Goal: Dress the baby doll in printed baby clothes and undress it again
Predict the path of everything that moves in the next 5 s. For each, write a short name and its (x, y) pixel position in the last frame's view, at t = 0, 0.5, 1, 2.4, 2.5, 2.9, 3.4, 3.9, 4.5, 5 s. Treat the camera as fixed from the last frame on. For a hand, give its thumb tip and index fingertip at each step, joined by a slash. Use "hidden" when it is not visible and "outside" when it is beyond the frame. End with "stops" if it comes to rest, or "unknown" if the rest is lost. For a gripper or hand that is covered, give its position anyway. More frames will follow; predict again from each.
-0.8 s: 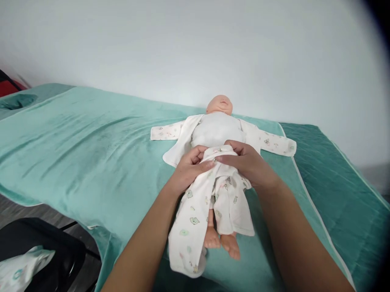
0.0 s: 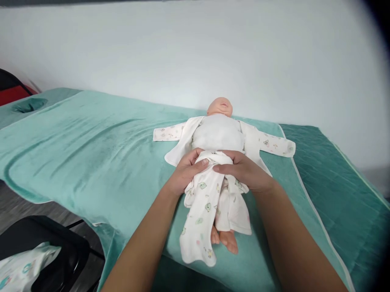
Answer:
white printed baby pants: (212, 195) (215, 195) (216, 194) (214, 193) (215, 192) (217, 193) (219, 192) (225, 211) (237, 237) (231, 237)
left hand: (209, 160)/(207, 161) (208, 162)/(204, 160) (209, 164)/(207, 161) (206, 170)/(206, 157) (208, 169)/(208, 156) (208, 169)/(208, 156) (213, 175)/(212, 170) (216, 199)/(213, 194) (224, 257)/(222, 248) (202, 251)/(202, 240)
right hand: (213, 168)/(212, 166) (210, 163)/(215, 164) (214, 168)/(209, 160) (209, 176)/(200, 164) (211, 172)/(200, 159) (212, 169)/(205, 156) (210, 167)/(209, 162) (214, 183)/(212, 178) (220, 195)/(212, 198) (217, 203)/(216, 204)

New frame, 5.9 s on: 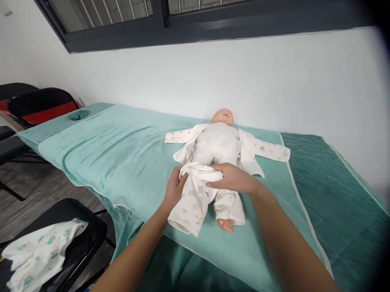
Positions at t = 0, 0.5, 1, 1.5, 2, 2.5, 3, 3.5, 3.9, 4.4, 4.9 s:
white printed baby pants: (204, 195) (211, 185) (212, 186) (213, 186) (215, 184) (215, 179) (213, 180) (214, 180) (217, 176) (217, 178) (215, 180)
left hand: (188, 173)/(188, 172) (193, 158)/(194, 156) (193, 159)/(193, 156) (194, 159)/(194, 159) (198, 160)/(200, 160) (213, 147)/(211, 148) (194, 141)/(192, 140) (195, 148)/(197, 144) (199, 150)/(201, 145) (196, 149)/(199, 143) (196, 149)/(199, 143)
right hand: (208, 184)/(204, 178) (210, 166)/(213, 166) (229, 172)/(230, 172) (232, 170)/(233, 168) (233, 152)/(236, 152) (230, 152)/(233, 152) (230, 155)/(231, 156) (235, 151)/(239, 149) (234, 138)/(237, 136) (237, 149)/(238, 147) (235, 157)/(238, 152)

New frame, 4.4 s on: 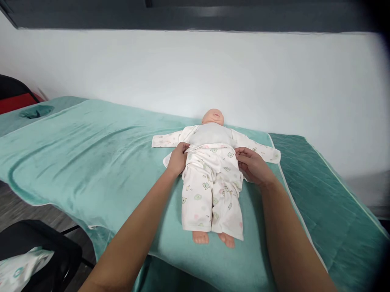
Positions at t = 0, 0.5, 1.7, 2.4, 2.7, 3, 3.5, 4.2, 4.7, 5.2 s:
left hand: (189, 155)/(191, 148) (188, 154)/(191, 147) (188, 153)/(191, 145) (194, 154)/(197, 145) (195, 155)/(197, 148) (196, 155)/(199, 149) (188, 147)/(192, 141) (190, 145)/(193, 142) (192, 143)/(193, 143) (192, 141)/(191, 144)
right hand: (233, 155)/(234, 152) (233, 164)/(235, 157) (232, 156)/(235, 153) (228, 156)/(233, 151) (228, 156)/(231, 151) (228, 156)/(231, 152) (232, 155)/(233, 151) (228, 154)/(230, 151) (224, 158)/(228, 156) (224, 145)/(229, 148)

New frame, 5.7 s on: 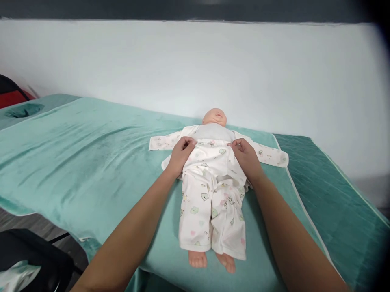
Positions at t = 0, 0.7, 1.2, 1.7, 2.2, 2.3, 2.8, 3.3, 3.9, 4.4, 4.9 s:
left hand: (195, 141)/(194, 144) (203, 134)/(192, 136) (208, 141)/(204, 138) (208, 145)/(202, 149) (196, 137)/(187, 140) (196, 138)/(187, 141) (195, 136)/(192, 143) (195, 147)/(197, 142) (199, 145)/(200, 142) (199, 144)/(197, 144) (204, 139)/(203, 138)
right hand: (228, 144)/(233, 148) (228, 142)/(232, 148) (229, 151)/(232, 146) (223, 149)/(234, 155) (237, 142)/(240, 149) (241, 142)/(243, 148) (236, 142)/(242, 144) (232, 147)/(234, 145) (234, 146)/(236, 146) (231, 146)/(233, 148) (230, 143)/(231, 145)

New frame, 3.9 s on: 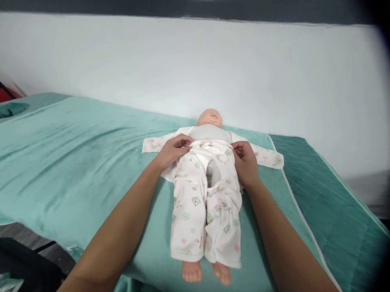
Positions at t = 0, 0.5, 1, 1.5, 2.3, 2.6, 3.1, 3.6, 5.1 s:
left hand: (193, 148)/(194, 145) (193, 146)/(192, 146) (198, 142)/(197, 141) (204, 147)/(200, 146) (201, 133)/(195, 137) (194, 137)/(191, 138) (190, 136)/(185, 134) (184, 152)/(188, 152) (189, 151)/(192, 149)
right hand: (230, 148)/(231, 148) (226, 148)/(228, 150) (225, 145)/(226, 148) (223, 145)/(223, 149) (226, 139)/(228, 145) (230, 140)/(232, 147) (229, 144)/(229, 148) (229, 159)/(228, 154) (227, 152)/(221, 147)

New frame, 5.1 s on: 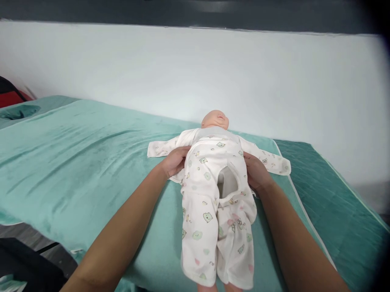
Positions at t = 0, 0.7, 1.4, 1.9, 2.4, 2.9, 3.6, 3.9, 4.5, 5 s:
white printed baby pants: (218, 207) (216, 208) (212, 207) (212, 204) (211, 203) (210, 203) (210, 198) (209, 198) (208, 202) (208, 204)
left hand: (196, 155)/(199, 153) (201, 159)/(201, 158) (200, 147)/(204, 150) (199, 149)/(204, 148) (190, 147)/(194, 145) (208, 139)/(205, 139) (206, 132)/(199, 135) (204, 134)/(204, 135) (192, 144)/(201, 139) (190, 144)/(200, 140)
right hand: (233, 157)/(227, 151) (228, 164)/(223, 154) (233, 158)/(227, 157) (234, 157)/(227, 154) (238, 151)/(236, 151) (227, 144)/(227, 143) (223, 134)/(228, 143) (224, 136)/(226, 139) (217, 171)/(204, 167) (217, 174)/(210, 178)

